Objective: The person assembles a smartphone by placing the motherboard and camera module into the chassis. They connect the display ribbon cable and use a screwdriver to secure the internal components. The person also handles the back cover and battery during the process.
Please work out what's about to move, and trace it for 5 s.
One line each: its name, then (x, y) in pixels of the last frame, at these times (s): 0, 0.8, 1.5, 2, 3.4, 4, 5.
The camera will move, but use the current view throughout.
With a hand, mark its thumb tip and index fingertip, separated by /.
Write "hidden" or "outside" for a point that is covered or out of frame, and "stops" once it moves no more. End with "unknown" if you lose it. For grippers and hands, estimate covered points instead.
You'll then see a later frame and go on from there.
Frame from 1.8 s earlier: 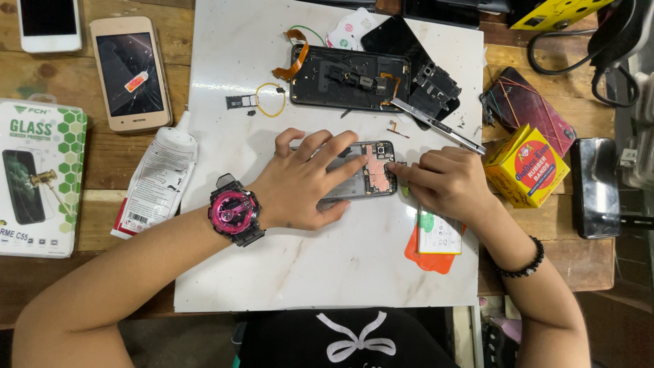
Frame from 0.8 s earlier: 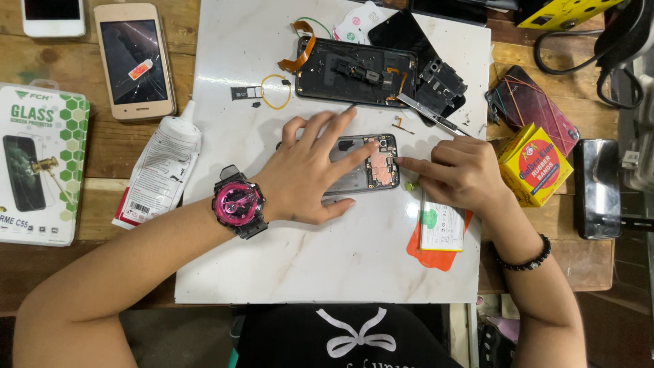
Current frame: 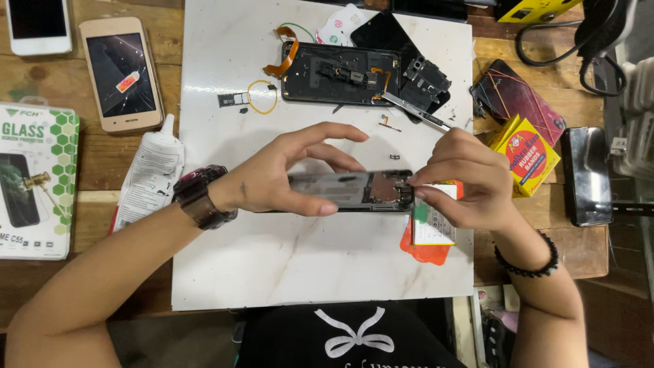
open smartphone chassis with motherboard: (344, 191) (330, 210) (327, 219) (323, 221) (325, 226) (324, 226) (316, 174)
left hand: (327, 216)/(359, 141) (314, 190)/(384, 194) (320, 239)/(380, 209) (315, 238)/(379, 204) (311, 245)/(376, 224) (315, 247)/(385, 196) (343, 180)/(384, 160)
right hand: (414, 191)/(418, 178) (427, 180)/(424, 170) (423, 183)/(420, 170) (422, 191)/(419, 176) (424, 198)/(418, 180) (419, 193)/(416, 178) (414, 169)/(408, 161)

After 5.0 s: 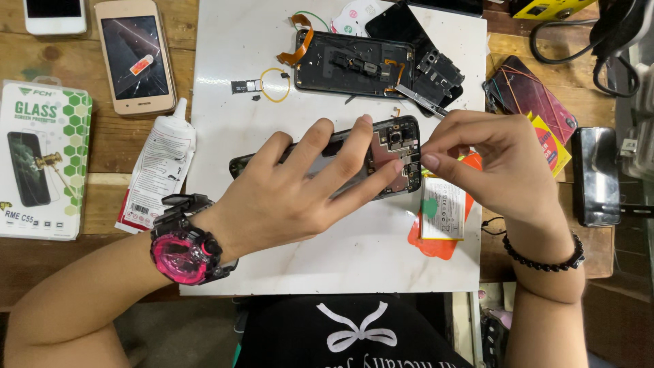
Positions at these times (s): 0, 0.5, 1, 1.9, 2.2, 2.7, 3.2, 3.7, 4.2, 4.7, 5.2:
open smartphone chassis with motherboard: (327, 166) (321, 167) (323, 167) (325, 170) (325, 171) (324, 170) (320, 173) (322, 184) (332, 182) (327, 168) (329, 169)
left hand: (355, 173)/(399, 153) (358, 173)/(390, 149) (326, 204)/(364, 162) (340, 205)/(359, 155) (340, 207)/(357, 151) (336, 208)/(360, 142) (317, 209)/(348, 126) (315, 183)/(351, 156) (329, 198)/(350, 137) (330, 199)/(351, 141) (334, 209)/(353, 135)
right hand: (427, 164)/(421, 156) (418, 172)/(416, 164) (391, 135)/(388, 113) (379, 150)/(378, 134) (379, 151)/(377, 136) (387, 202)/(358, 129) (387, 205)/(372, 105) (404, 177)/(405, 157) (414, 164)/(403, 135) (405, 146)/(396, 108) (403, 143)/(397, 118)

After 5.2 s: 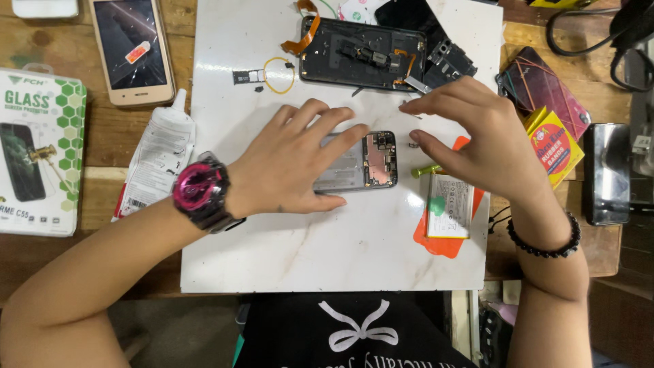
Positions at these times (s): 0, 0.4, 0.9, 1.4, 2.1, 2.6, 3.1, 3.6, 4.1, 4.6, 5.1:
left hand: (339, 204)/(360, 128) (293, 205)/(301, 138) (292, 200)/(301, 139) (295, 199)/(302, 137) (295, 200)/(302, 139) (291, 202)/(298, 140) (292, 205)/(298, 141) (291, 204)/(298, 140) (292, 194)/(298, 145) (297, 196)/(296, 148) (300, 164)/(294, 149)
right hand: (414, 138)/(409, 112) (387, 184)/(373, 143) (386, 182)/(373, 146) (396, 187)/(376, 163) (400, 189)/(374, 168) (393, 193)/(370, 173) (394, 190)/(368, 172) (396, 193)/(369, 174) (396, 190)/(374, 170) (391, 192)/(374, 169) (390, 193)/(374, 168)

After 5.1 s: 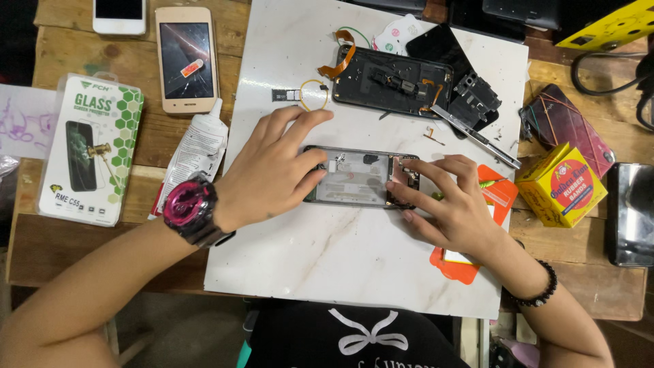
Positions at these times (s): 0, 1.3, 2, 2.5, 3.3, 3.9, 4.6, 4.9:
left hand: (322, 177)/(316, 163) (306, 133)/(297, 131) (295, 134)/(304, 127) (297, 145)/(282, 142) (296, 159)/(351, 203) (326, 211)/(337, 135) (325, 216)/(343, 138) (325, 214)/(342, 137)
right hand: (406, 211)/(391, 186) (403, 205)/(401, 167) (404, 199)/(405, 162) (422, 191)/(441, 195) (491, 147)/(499, 131) (482, 143)/(492, 138) (484, 143)/(491, 130) (479, 143)/(484, 133)

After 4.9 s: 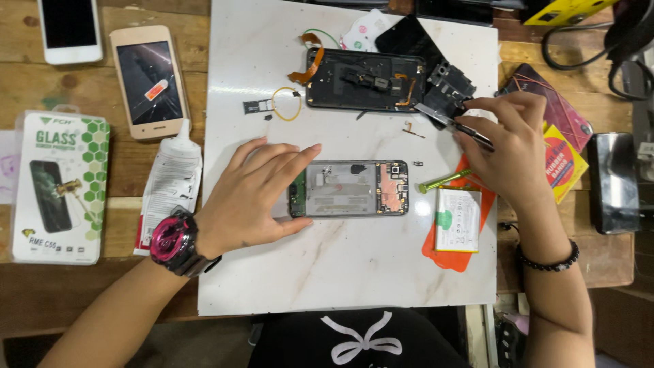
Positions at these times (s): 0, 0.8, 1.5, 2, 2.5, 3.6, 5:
open smartphone chassis with motherboard: (347, 189) (349, 191) (342, 199) stops
orange ribbon cable: (315, 61) (315, 61) (308, 70) (348, 171) (352, 209) (340, 210) (339, 213)
silver utility knife: (456, 126) (445, 155) stops
left hand: (310, 225)/(317, 147) (310, 229)/(319, 152) (303, 93)/(293, 86) (320, 184)/(315, 185) (326, 227)/(332, 206) (313, 218)/(311, 207) (314, 227)/(311, 222)
right hand: (459, 134)/(462, 124) (462, 132)/(471, 103) (455, 146)/(456, 126) (424, 186)/(424, 164) (365, 236)/(360, 215) (387, 223)/(379, 215) (392, 221)/(373, 208)

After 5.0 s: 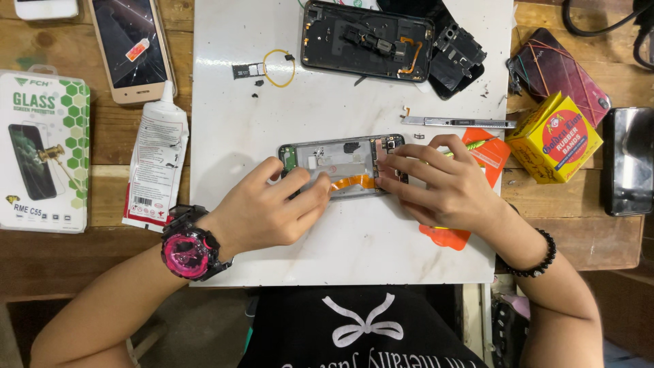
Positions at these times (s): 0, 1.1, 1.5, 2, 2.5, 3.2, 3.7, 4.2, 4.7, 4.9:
orange ribbon cable: (344, 183) (340, 178) (340, 178) (356, 183) (365, 180) (379, 180) (376, 176) (363, 169) (379, 178) (370, 166)
left hand: (317, 197)/(314, 192) (305, 183)/(309, 173) (303, 181)/(305, 173) (346, 214)/(361, 189) (358, 201)/(368, 176) (364, 197)/(392, 197) (352, 198)/(345, 197) (350, 194)/(386, 180) (353, 187)/(352, 182) (352, 197)/(365, 182)
right hand: (398, 193)/(380, 179) (395, 195)/(379, 179) (391, 197)/(383, 185) (391, 209)/(392, 199) (380, 201)/(383, 192) (393, 200)/(397, 191) (390, 197)/(396, 191) (384, 201)/(385, 190) (393, 191)/(399, 177) (387, 197)/(388, 186)

